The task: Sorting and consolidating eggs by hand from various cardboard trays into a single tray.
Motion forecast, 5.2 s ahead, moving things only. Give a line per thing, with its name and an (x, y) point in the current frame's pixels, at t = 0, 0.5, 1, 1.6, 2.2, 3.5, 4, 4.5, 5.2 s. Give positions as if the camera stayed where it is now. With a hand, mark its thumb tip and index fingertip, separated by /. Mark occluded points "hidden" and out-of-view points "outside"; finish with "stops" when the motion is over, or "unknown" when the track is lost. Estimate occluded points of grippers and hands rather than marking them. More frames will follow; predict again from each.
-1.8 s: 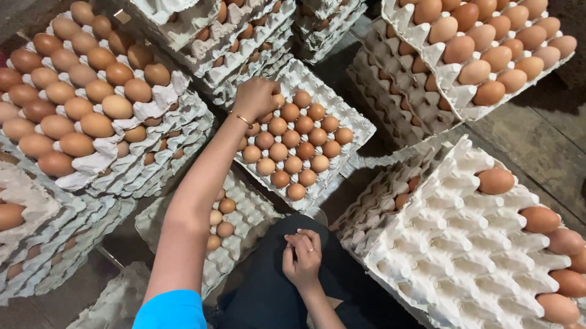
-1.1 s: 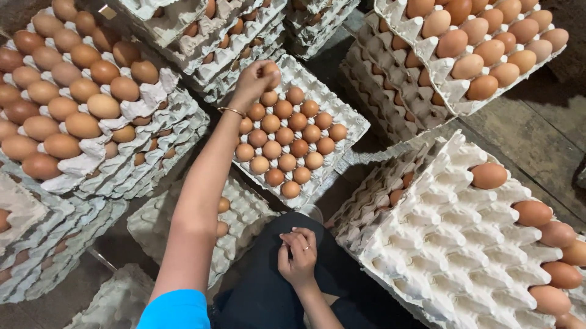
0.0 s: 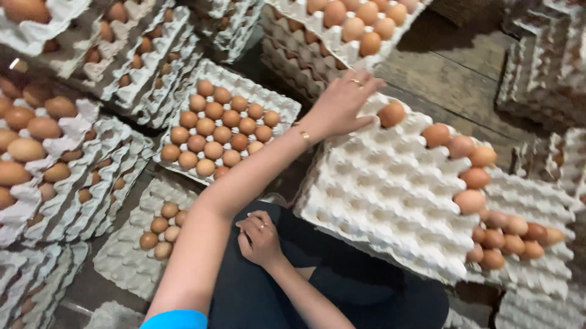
brown egg: (391, 114) (385, 109) (366, 168) (330, 213) (205, 260) (162, 238) (207, 121) (214, 80) (210, 79)
brown egg: (474, 177) (474, 177) (469, 164) (376, 213) (220, 249) hidden hidden (150, 270) (150, 270)
left hand: (371, 116)/(378, 81) (388, 127)/(390, 102) (352, 152)/(357, 157) (315, 195)/(342, 183) (226, 249)/(219, 236) (150, 240)/(152, 227) (208, 126)/(207, 109) (216, 84)/(208, 75) (344, 119)/(349, 93)
right hand: (244, 226)/(236, 228) (369, 261)/(368, 264) (457, 161)/(477, 162) (396, 217)/(379, 184) (222, 266)/(220, 235) (200, 282)/(191, 277) (287, 295)/(277, 284) (473, 279)/(477, 251) (458, 207)/(480, 202)

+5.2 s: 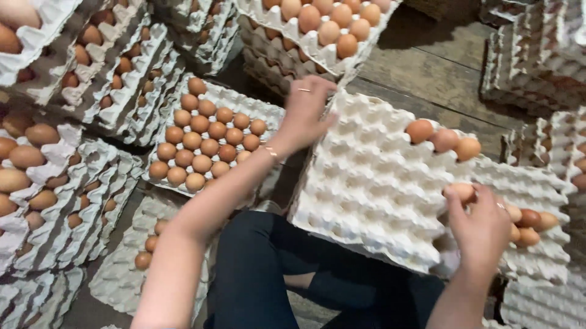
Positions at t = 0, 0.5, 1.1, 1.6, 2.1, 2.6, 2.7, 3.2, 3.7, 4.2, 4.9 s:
light brown egg: (460, 193) (467, 191) (411, 202) (380, 209) (359, 210) (340, 205) (329, 190) (271, 103) stops
brown egg: (419, 131) (420, 126) (375, 198) (340, 207) (324, 233) (312, 215) (300, 201) (277, 148) (263, 113) (252, 89) (254, 98)
left hand: (332, 114)/(335, 88) (418, 141)/(409, 116) (357, 181)/(376, 164) (324, 189)/(349, 176) (338, 206)/(347, 186) (339, 213)/(340, 186) (330, 200)/(331, 173) (271, 103)/(268, 102) (268, 92)/(265, 88) (259, 98)/(257, 84) (254, 97)/(256, 90)
right hand: (452, 193)/(472, 187) (446, 183)/(479, 183) (428, 197)/(414, 181) (385, 215)/(383, 189) (386, 207)/(362, 194) (366, 208)/(352, 190) (370, 207)/(361, 188) (364, 204)/(364, 193) stops

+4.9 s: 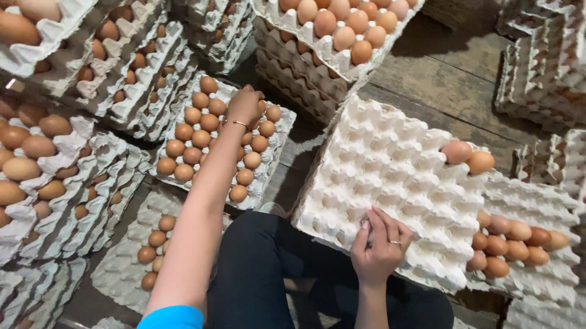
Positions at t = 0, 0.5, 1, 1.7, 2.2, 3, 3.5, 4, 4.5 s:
pinkish brown egg: (456, 152) (456, 152) (456, 149) (355, 175) (358, 180) (356, 183) (364, 191) (366, 186) (344, 175)
left hand: (259, 104)/(262, 98) (434, 150)/(441, 122) (455, 165)/(460, 134) (356, 168)/(362, 164) (351, 161)/(365, 174) (344, 158)/(373, 172) (365, 184)/(363, 181) (357, 165)/(382, 177) (327, 160)/(346, 177)
right hand: (368, 224)/(367, 211) (364, 223)/(366, 213) (368, 222)/(366, 208) (360, 218)/(361, 208) (398, 210)/(403, 201) stops

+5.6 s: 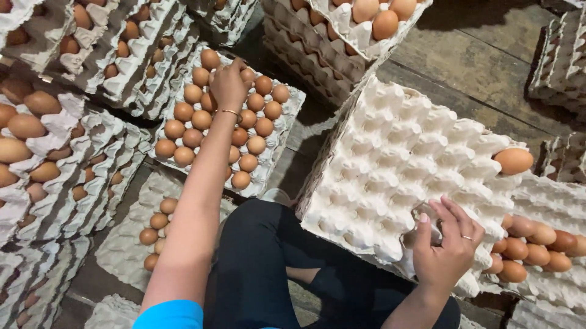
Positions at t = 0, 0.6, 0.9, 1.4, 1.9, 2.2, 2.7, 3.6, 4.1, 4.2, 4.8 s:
orange-brown egg: (513, 161) (507, 169) (516, 185) (369, 271) (242, 128) (234, 77) (232, 74) (248, 82) stops
whitish cardboard egg tray: (410, 178) (410, 178) (410, 178) (410, 178) (410, 178) (410, 178) (410, 178) (437, 206) (433, 244) (431, 255) (542, 27)
left hand: (248, 81)/(244, 71) (279, 142)/(265, 111) (306, 215)/(306, 190) (354, 238)/(375, 229) (249, 137)/(238, 114) (240, 87)/(236, 67) (231, 80)/(232, 65) (339, 239)/(344, 207) (364, 247)/(372, 225) (370, 249)/(389, 236) (343, 216)/(342, 185)
right hand: (425, 217)/(431, 204) (491, 163)/(519, 168) (510, 192)/(534, 181) (386, 290)/(376, 249) (409, 240)/(415, 224) (411, 244)/(416, 223) (408, 245)/(412, 225) (428, 296)/(443, 283) outside outside (564, 131)/(525, 123)

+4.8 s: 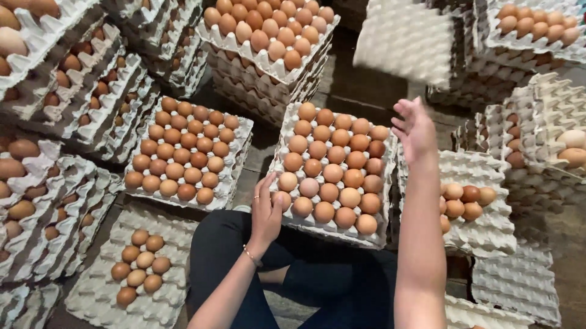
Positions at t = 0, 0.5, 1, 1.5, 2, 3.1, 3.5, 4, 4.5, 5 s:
whitish cardboard egg tray: (405, 41) (369, 73) stops
large tan egg: (356, 160) (352, 179) (378, 186) (396, 241) (458, 323) (458, 326) stops
brown egg: (312, 168) (312, 168) (312, 168) (312, 168) (312, 168) (312, 168) (312, 168) (312, 168) (281, 167) (254, 186)
left hand: (281, 198)/(276, 174) (281, 199)/(280, 178) (280, 200)/(280, 181) (286, 201)/(286, 182) (283, 197)/(283, 174) (274, 196)/(277, 171) (266, 202)/(277, 179) (265, 204)/(275, 180) (287, 188)/(274, 182) (268, 183)/(275, 177)
right hand: (417, 97)/(400, 100) (343, 186)/(358, 174) (383, 198)/(384, 171) (389, 261)/(412, 229) outside/(473, 324) (453, 294)/(473, 293) (365, 205)/(378, 192) (316, 203)/(322, 184) (303, 175)/(313, 168) (292, 197)/(302, 169)

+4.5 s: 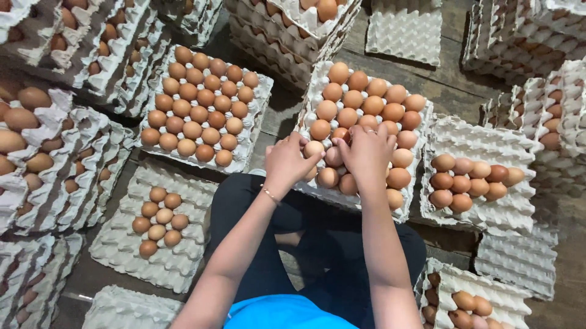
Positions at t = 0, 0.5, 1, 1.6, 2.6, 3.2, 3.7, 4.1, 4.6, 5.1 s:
brown egg: (341, 136) (328, 154) (188, 209) (180, 199) (189, 201) stops
light brown egg: (309, 172) (309, 172) (309, 172) (309, 172) (309, 172) (305, 165) (294, 176) (323, 196) (433, 233) (480, 196)
left hand: (322, 156)/(305, 147) (307, 150)/(313, 143) (190, 216)/(188, 191) (189, 202)/(178, 193) (309, 157)/(298, 139) (317, 162)/(301, 136) (286, 165)/(305, 160) (322, 195)/(338, 184) (320, 183)/(318, 156) (328, 153)/(319, 128)
right hand: (338, 142)/(350, 136) (330, 166)/(343, 137) (222, 208)/(212, 192) (216, 211)/(211, 202) (306, 213)/(306, 204) (320, 211)/(322, 202) (322, 216)/(318, 208) (327, 217)/(331, 196) (442, 238)/(426, 226) (475, 198)/(494, 195)

